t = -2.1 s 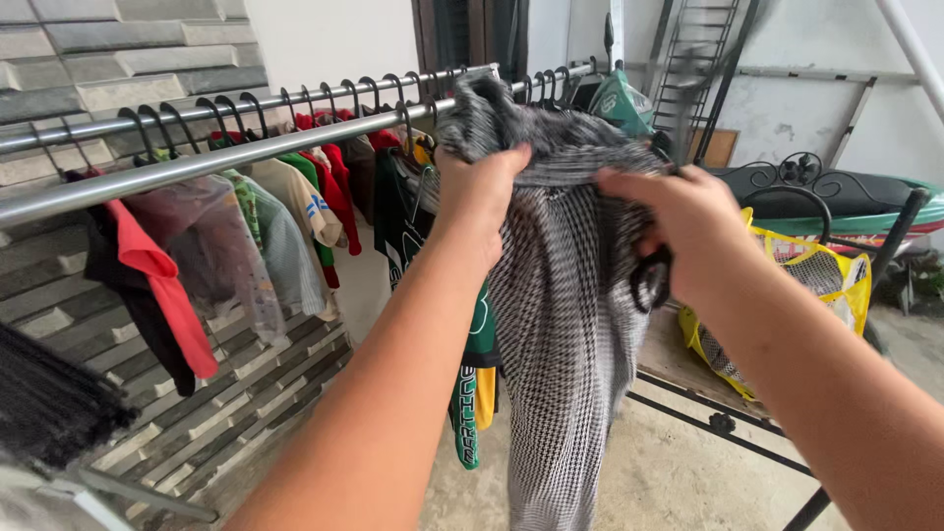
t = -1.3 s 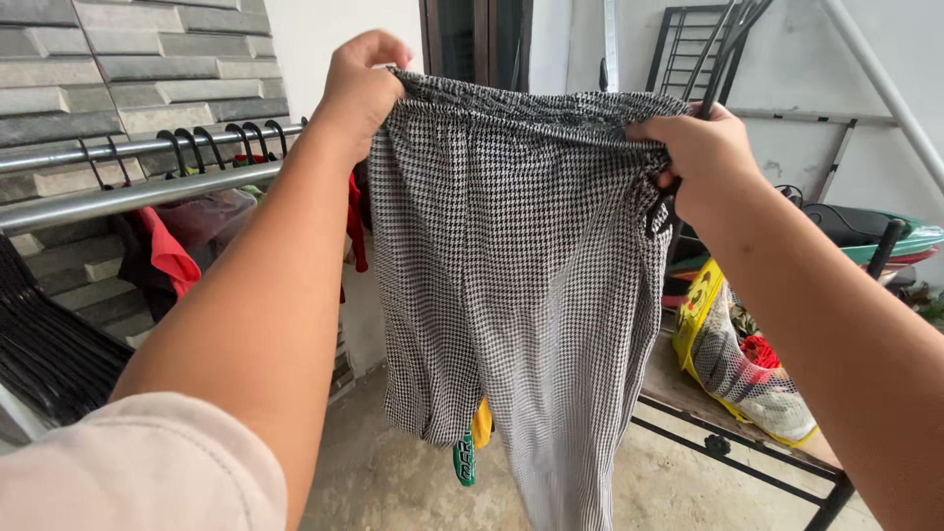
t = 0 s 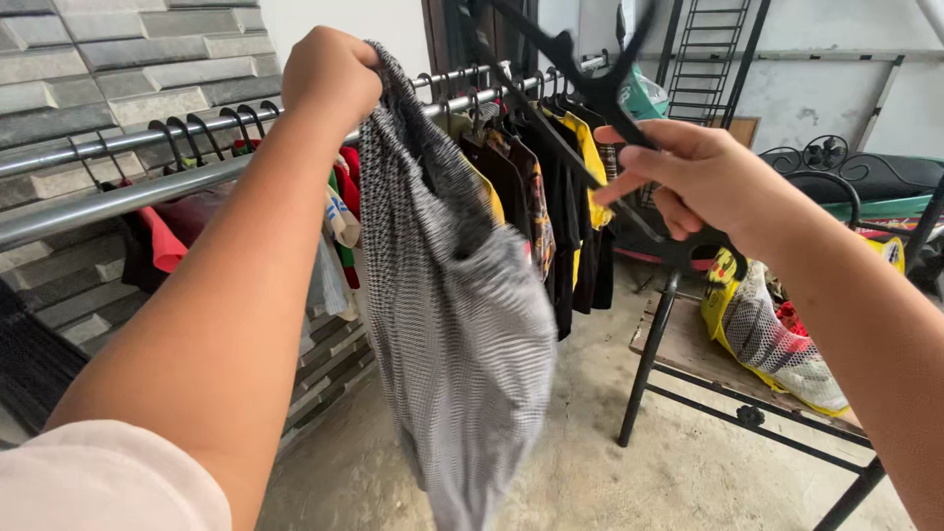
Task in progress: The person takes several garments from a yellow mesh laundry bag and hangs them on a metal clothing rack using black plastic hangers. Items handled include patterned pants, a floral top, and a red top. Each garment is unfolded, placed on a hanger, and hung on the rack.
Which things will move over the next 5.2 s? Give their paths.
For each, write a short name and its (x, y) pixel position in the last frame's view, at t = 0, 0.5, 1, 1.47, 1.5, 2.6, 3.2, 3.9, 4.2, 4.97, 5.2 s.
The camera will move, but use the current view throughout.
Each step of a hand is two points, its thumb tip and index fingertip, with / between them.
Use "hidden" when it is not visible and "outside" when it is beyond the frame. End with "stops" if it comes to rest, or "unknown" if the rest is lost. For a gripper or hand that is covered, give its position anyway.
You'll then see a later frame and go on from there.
black and white houndstooth pants: (457, 302) (413, 298) (482, 300) (515, 326) (516, 326) (472, 267) (434, 293) (467, 298) (473, 307) (480, 314) (474, 319)
black plastic hanger: (612, 125) (594, 168) (547, 227) (558, 241) (559, 241) (567, 64) (482, 76) (460, 108) (463, 146) (488, 181) (485, 165)
left hand: (362, 79)/(377, 62) (366, 114)/(394, 85) (423, 114)/(458, 88) (484, 142)/(525, 114) (486, 138)/(525, 112) (496, 82)/(463, 79) (412, 94)/(385, 104) (375, 135)/(365, 138) (379, 165)/(372, 172) (399, 199)/(393, 199) (397, 186)/(388, 185)
right hand: (633, 152)/(605, 136) (631, 187)/(625, 173) (518, 219)/(513, 198) (534, 213)/(528, 201) (537, 218)/(531, 207) (572, 191)/(566, 166) (548, 208)/(550, 243) (598, 204)/(594, 215) (623, 191)/(611, 184) (604, 156)/(598, 156) (547, 175)/(556, 151)

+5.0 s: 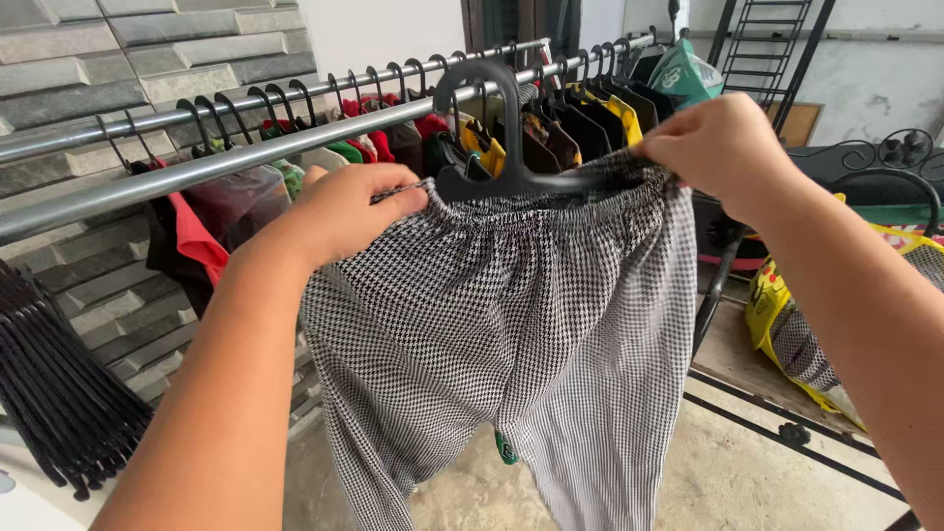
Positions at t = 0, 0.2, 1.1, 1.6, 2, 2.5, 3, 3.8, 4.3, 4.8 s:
black and white houndstooth pants: (501, 324) (495, 333) (496, 354) (476, 346) (489, 320) (511, 331) (517, 329) (520, 324) (572, 351) (560, 330)
black plastic hanger: (516, 180) (513, 164) (602, 114) (716, 130) (479, 72) (511, 81) (553, 69) (570, 58) (582, 64) (615, 74)
left hand: (419, 200)/(413, 198) (416, 187)/(408, 183) (375, 144)/(386, 158) (449, 137)/(423, 121) (491, 166)/(492, 125) (431, 151)/(445, 157) (463, 181)/(478, 198) (461, 151)/(488, 170) (547, 254)/(559, 257) (534, 157)/(503, 200)
right hand: (649, 154)/(642, 154) (583, 178)/(595, 151) (620, 186)/(619, 199) (656, 159)/(655, 161) (499, 180)/(504, 179) (503, 162)/(518, 167) (530, 152)/(533, 140) (549, 152)/(550, 147) (564, 157)/(551, 143) (578, 139)/(580, 116)

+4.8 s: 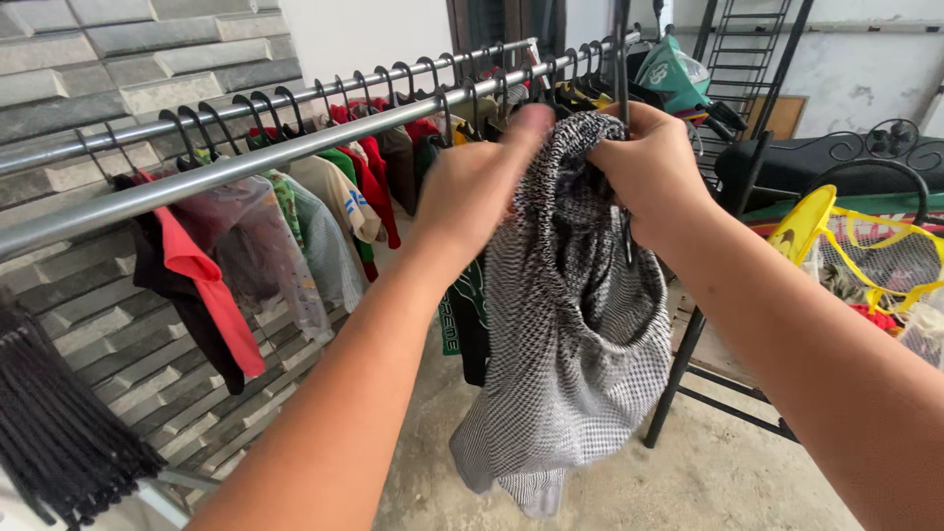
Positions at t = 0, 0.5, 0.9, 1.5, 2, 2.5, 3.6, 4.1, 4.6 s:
black and white houndstooth pants: (568, 332) (503, 293) (565, 294) (545, 310) (433, 329) (416, 349) (516, 331) (515, 335) (465, 310)
black plastic hanger: (622, 74) (578, 154) (740, 70) (673, 101) (692, 146) (698, 158) (611, 201) (623, 155) (555, 64)
left hand: (541, 159)/(509, 201) (390, 67)/(374, 36) (402, 147)/(455, 140) (391, 164)/(428, 131) (369, 143)/(393, 101) (351, 165)/(384, 139) (530, 150)/(535, 115) (523, 124)/(503, 125) (456, 59)/(418, 74)
right hand: (584, 140)/(586, 117) (606, 224)/(622, 212) (698, 112)/(701, 114) (647, 169)/(646, 159) (739, 154)/(712, 141) (755, 146)/(728, 139) (590, 193)/(576, 183) (638, 134)/(673, 117) (562, 234)/(552, 264)

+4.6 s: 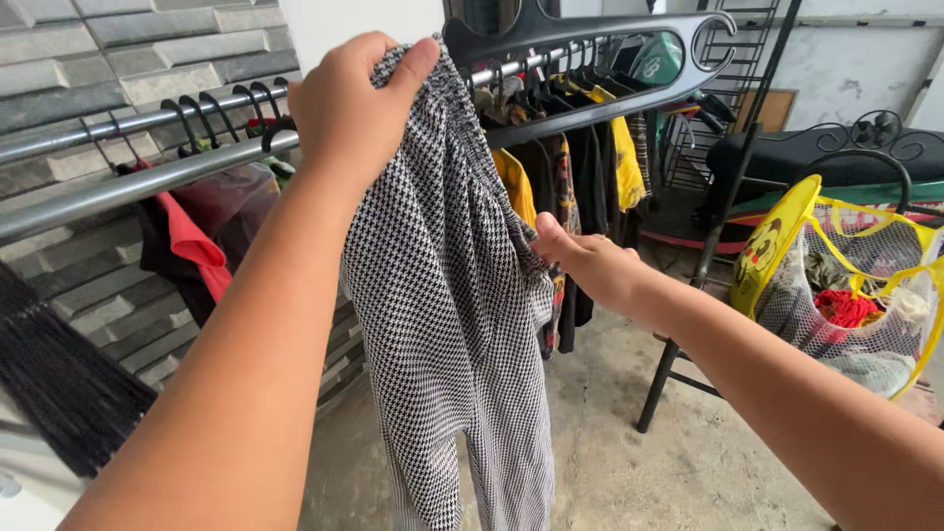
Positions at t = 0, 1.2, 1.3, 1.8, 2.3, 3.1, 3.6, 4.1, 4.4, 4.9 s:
black and white houndstooth pants: (450, 295) (526, 333) (534, 322) (537, 326) (529, 300) (745, 254) stops
black plastic hanger: (534, 52) (496, 164) (505, 149) (497, 152) (415, 124) (363, 143) hidden hidden hidden hidden
left hand: (437, 48)/(401, 64) (406, 166)/(383, 164) (403, 154)/(387, 153) (421, 136)/(411, 135) (375, 164)/(353, 163) (391, 200)/(393, 208) (612, 205)/(610, 212) (902, 272)/(889, 280) (888, 244)/(875, 254) (870, 148)/(852, 159)
right hand: (547, 222)/(540, 253) (638, 161)/(640, 137) (634, 175)/(637, 145) (569, 176)/(565, 189) (505, 159)/(498, 149) (447, 173)/(453, 160) (681, 226)/(683, 238) outside outside (943, 211)/(942, 226)

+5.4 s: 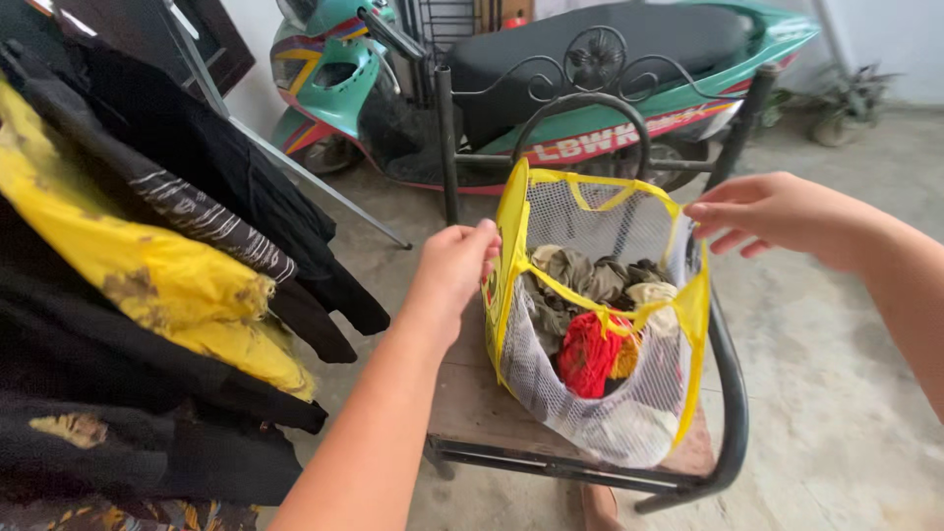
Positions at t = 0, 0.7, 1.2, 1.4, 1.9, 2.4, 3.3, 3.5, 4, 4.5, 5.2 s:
black, red and white floral top: hidden hidden (623, 311) (598, 282) (614, 215) (628, 106) (612, 86) (635, 151) (592, 158) (596, 175) (572, 220)
left hand: (491, 220)/(498, 241) (587, 332)/(563, 321) (600, 328)/(578, 319) (599, 333)/(575, 323) (613, 272)/(559, 206) (584, 215)/(576, 215) (568, 106)/(548, 99) (605, 112)/(581, 116) (563, 53)/(582, 73) (585, 51)/(616, 69) (588, 113)/(567, 72)
right hand: (694, 205)/(695, 215) (618, 301)/(626, 307) (614, 308)/(628, 308) (593, 283)/(594, 274) (623, 167)/(593, 153) outside outside outside (651, 80)/(621, 89) (653, 74)/(632, 84) (589, 153)/(595, 128)

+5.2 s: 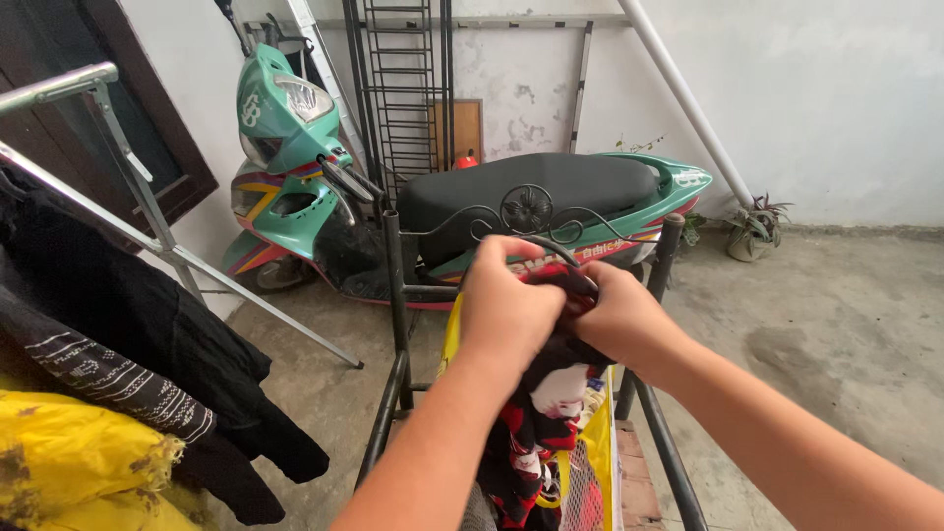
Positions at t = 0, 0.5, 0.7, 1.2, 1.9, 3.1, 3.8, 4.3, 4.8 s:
black, red and white floral top: (543, 383) (553, 378) (570, 405) (562, 392) (558, 283) outside hidden hidden hidden
left hand: (548, 288)/(527, 251) (524, 342)/(525, 289) (592, 300)/(582, 292) (592, 369)/(600, 365) (527, 184)/(547, 197) unknown
right hand: (555, 315)/(559, 290) (574, 306)/(556, 274) (569, 267)/(573, 261) (556, 281)/(558, 263) (587, 289)/(582, 241) outside unknown

